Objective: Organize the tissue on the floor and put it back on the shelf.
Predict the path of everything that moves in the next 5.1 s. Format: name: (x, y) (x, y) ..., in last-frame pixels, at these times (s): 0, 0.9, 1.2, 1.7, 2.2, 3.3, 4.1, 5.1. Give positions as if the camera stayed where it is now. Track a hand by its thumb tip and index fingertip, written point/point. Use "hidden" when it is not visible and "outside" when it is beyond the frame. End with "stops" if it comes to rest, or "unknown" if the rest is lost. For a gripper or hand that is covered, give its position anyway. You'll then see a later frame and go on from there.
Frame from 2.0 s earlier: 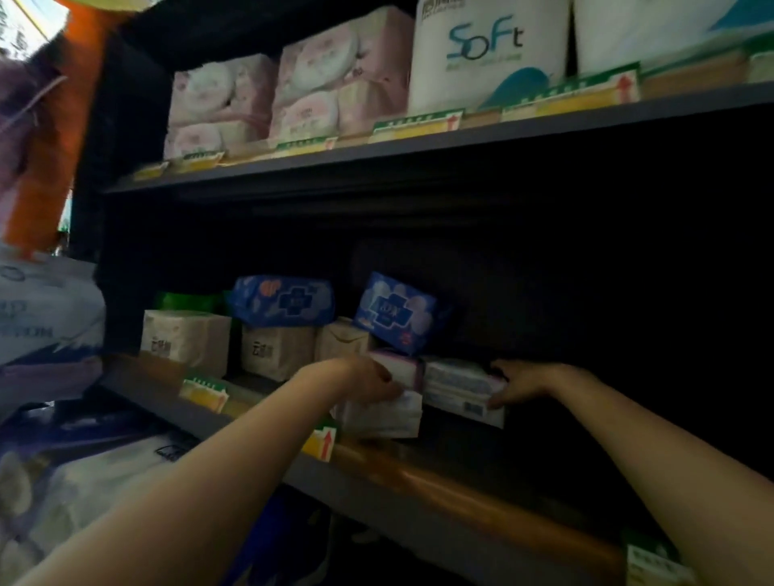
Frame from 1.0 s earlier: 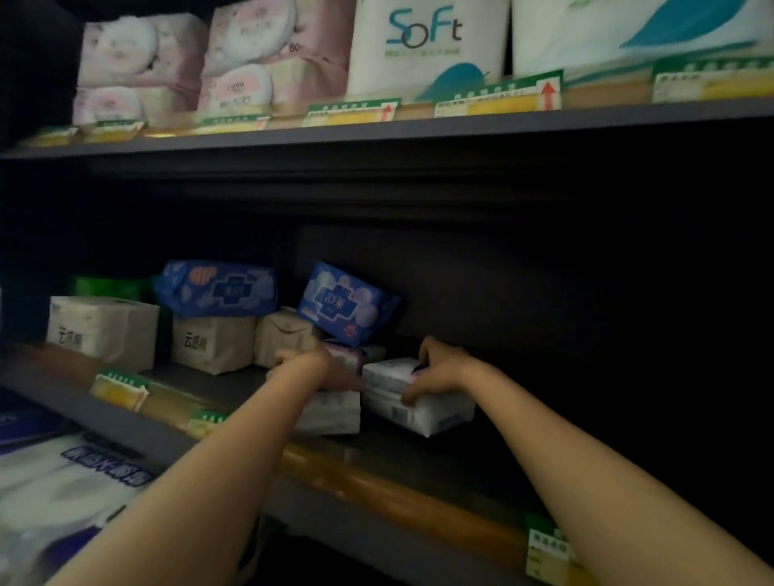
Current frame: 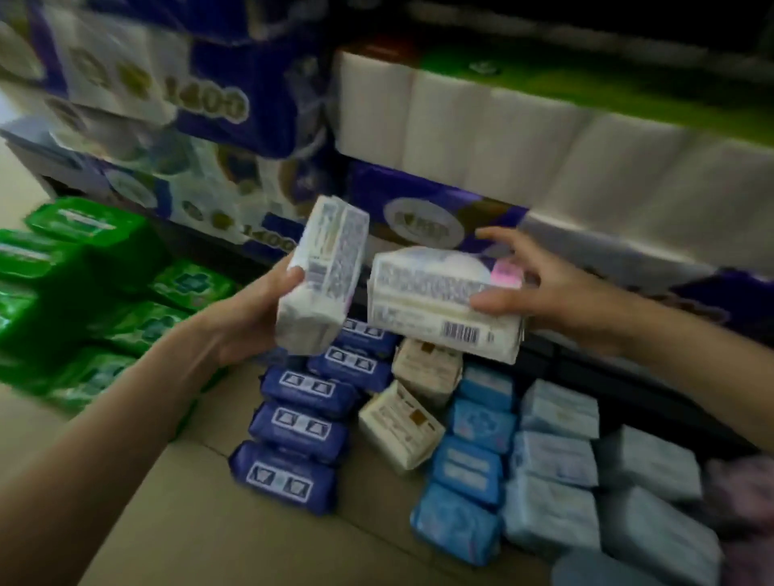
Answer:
white Pure Cotton pack: (323, 275) (532, 449) (561, 487) (577, 493) (571, 478) (560, 585) stops
white Pure Cotton pack: (445, 304) (694, 532) outside outside (659, 584) (754, 576) stops
left hand: (309, 284)/(343, 257) (544, 484)/(522, 374) (570, 526)/(564, 403) (591, 540)/(571, 414) (578, 527)/(571, 405) (541, 490)/(559, 469) unknown
right hand: (468, 303)/(466, 229) (682, 521)/(658, 407) outside/(634, 542) outside/(652, 544) outside/(652, 529) (594, 561)/(589, 495) unknown

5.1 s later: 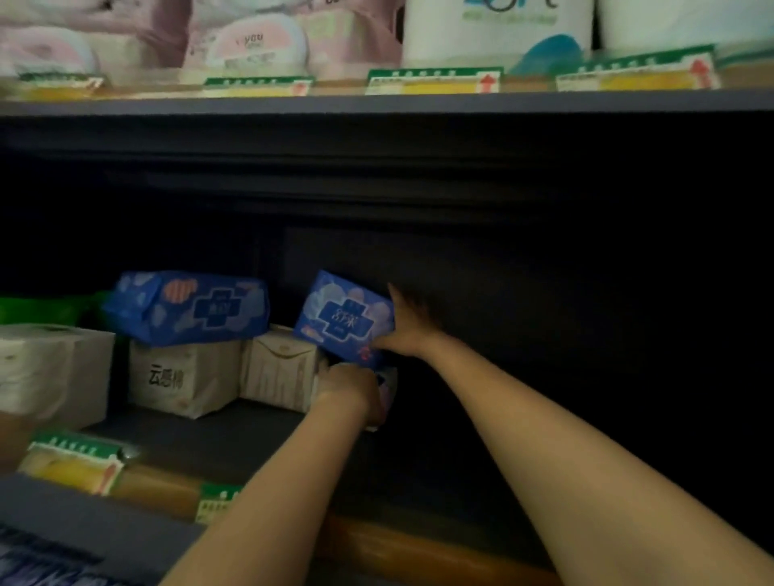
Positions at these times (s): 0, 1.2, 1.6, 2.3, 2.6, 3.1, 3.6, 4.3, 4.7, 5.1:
white Pure Cotton pack with pink stripe: (377, 393) (366, 394) (392, 322) hidden hidden hidden hidden hidden hidden hidden
blue wipes pack with cross logo: (347, 318) (486, 425) (490, 425) hidden hidden hidden hidden hidden hidden hidden
left hand: (383, 393)/(366, 377) (388, 396)/(347, 367) (398, 330)/(336, 290) unknown
right hand: (363, 343)/(389, 277) (466, 419)/(478, 359) (472, 407)/(486, 351) unknown

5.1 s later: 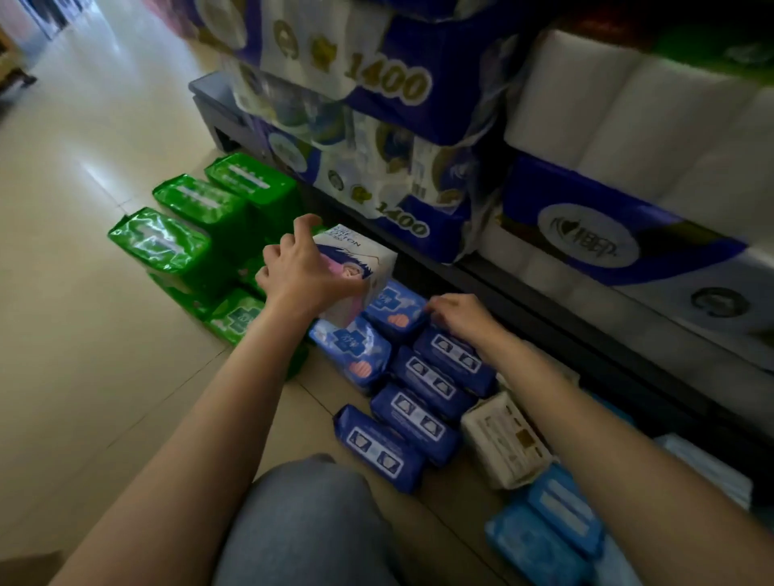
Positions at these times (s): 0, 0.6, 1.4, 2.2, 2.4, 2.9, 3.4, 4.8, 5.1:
white Pure Cotton pack with pink stripe: (354, 271) outside outside hidden hidden hidden hidden hidden hidden
blue wipes pack with cross logo: outside outside outside outside outside outside outside outside (348, 249)
cream tissue pack: outside outside outside outside outside outside outside (43, 23) (235, 252)
left hand: (363, 275)/(318, 215) outside/(755, 516) outside outside outside outside outside outside (228, 230)/(225, 221)
right hand: (426, 298)/(417, 314) outside outside outside unknown

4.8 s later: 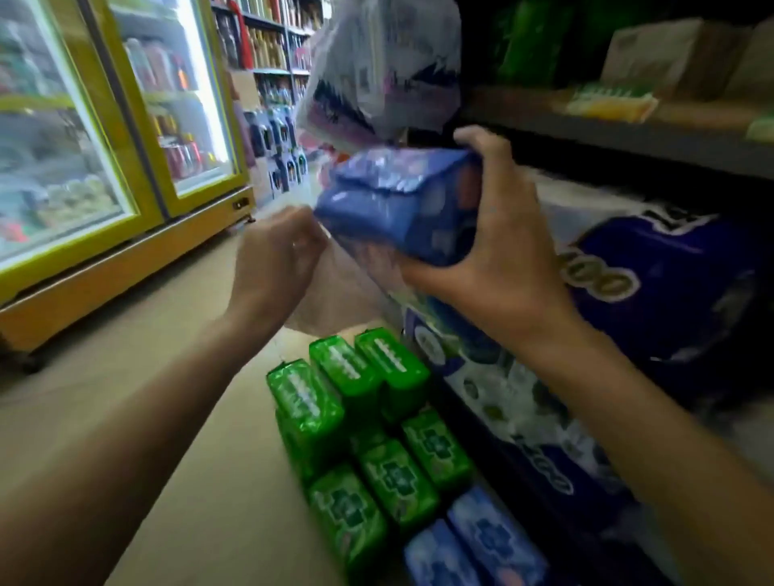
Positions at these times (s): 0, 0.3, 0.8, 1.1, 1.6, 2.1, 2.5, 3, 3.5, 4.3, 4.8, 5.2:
blue wipes pack with cross logo: (399, 203) (489, 500) outside outside outside outside outside outside outside stops
cream tissue pack: (339, 294) (378, 464) (384, 501) (382, 504) (377, 509) (342, 489) (333, 483) (345, 502) outside outside outside outside
left hand: (318, 233)/(320, 239) (384, 445)/(385, 436) (380, 539)/(391, 483) (383, 528)/(387, 468) (385, 521)/(375, 474) (353, 487)/(337, 450) (345, 473)/(326, 444) (356, 494)/(340, 462) outside outside outside outside
right hand: (394, 255)/(453, 137) outside/(464, 478) outside/(485, 526) outside/(480, 543) outside/(475, 573) outside/(408, 536) outside/(396, 528) outside outside/(613, 572) outside outside outside

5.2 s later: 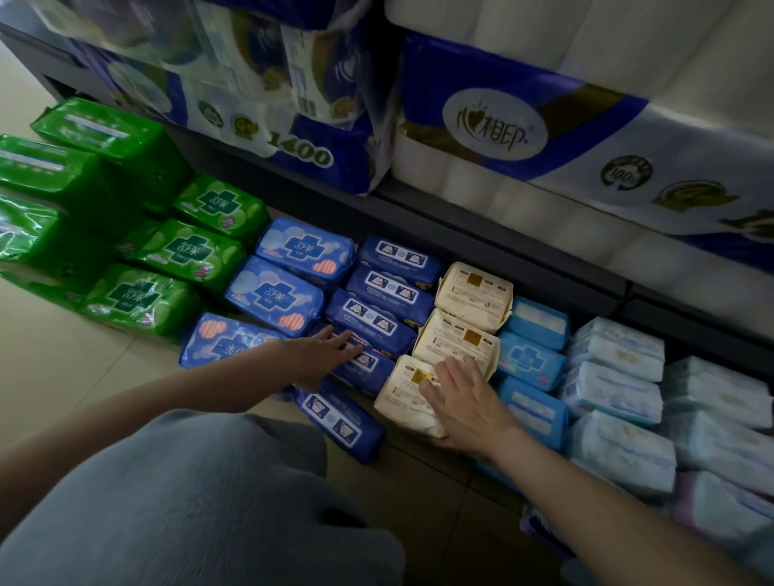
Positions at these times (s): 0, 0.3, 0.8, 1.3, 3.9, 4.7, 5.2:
cream tissue pack: (414, 396) (425, 403) (440, 419) stops
cream tissue pack: hidden hidden hidden hidden (335, 237) (376, 279) (380, 305)
cream tissue pack: hidden hidden hidden hidden (451, 330) (456, 387) (485, 294)
left hand: (320, 386)/(362, 339) (325, 377)/(362, 340) (323, 40)/(335, 25) unknown
right hand: (439, 468)/(436, 390) (441, 446)/(435, 381) (410, 109)/(418, 89) unknown

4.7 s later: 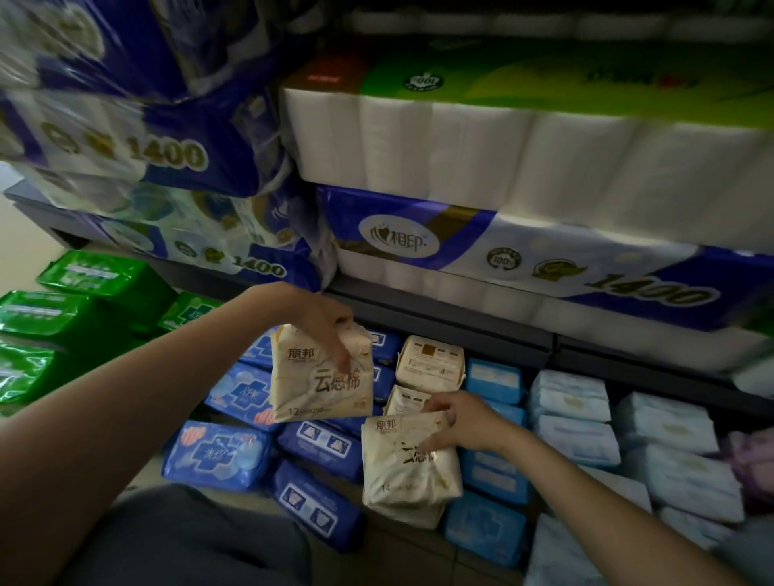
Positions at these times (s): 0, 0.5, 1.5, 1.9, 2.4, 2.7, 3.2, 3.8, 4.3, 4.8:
cream tissue pack: (322, 372) (331, 393) (396, 433) stops
cream tissue pack: (410, 459) (425, 367) (435, 362) stops
green wipes pack with cross logo: outside outside outside outside outside outside outside outside hidden (69, 187)
left hand: (350, 370)/(350, 334) (349, 403)/(365, 348) (381, 331)/(392, 304) outside outside outside outside outside unknown
right hand: (416, 447)/(417, 419) (456, 382)/(453, 360) (429, 288)/(415, 283) outside outside outside outside outside unknown

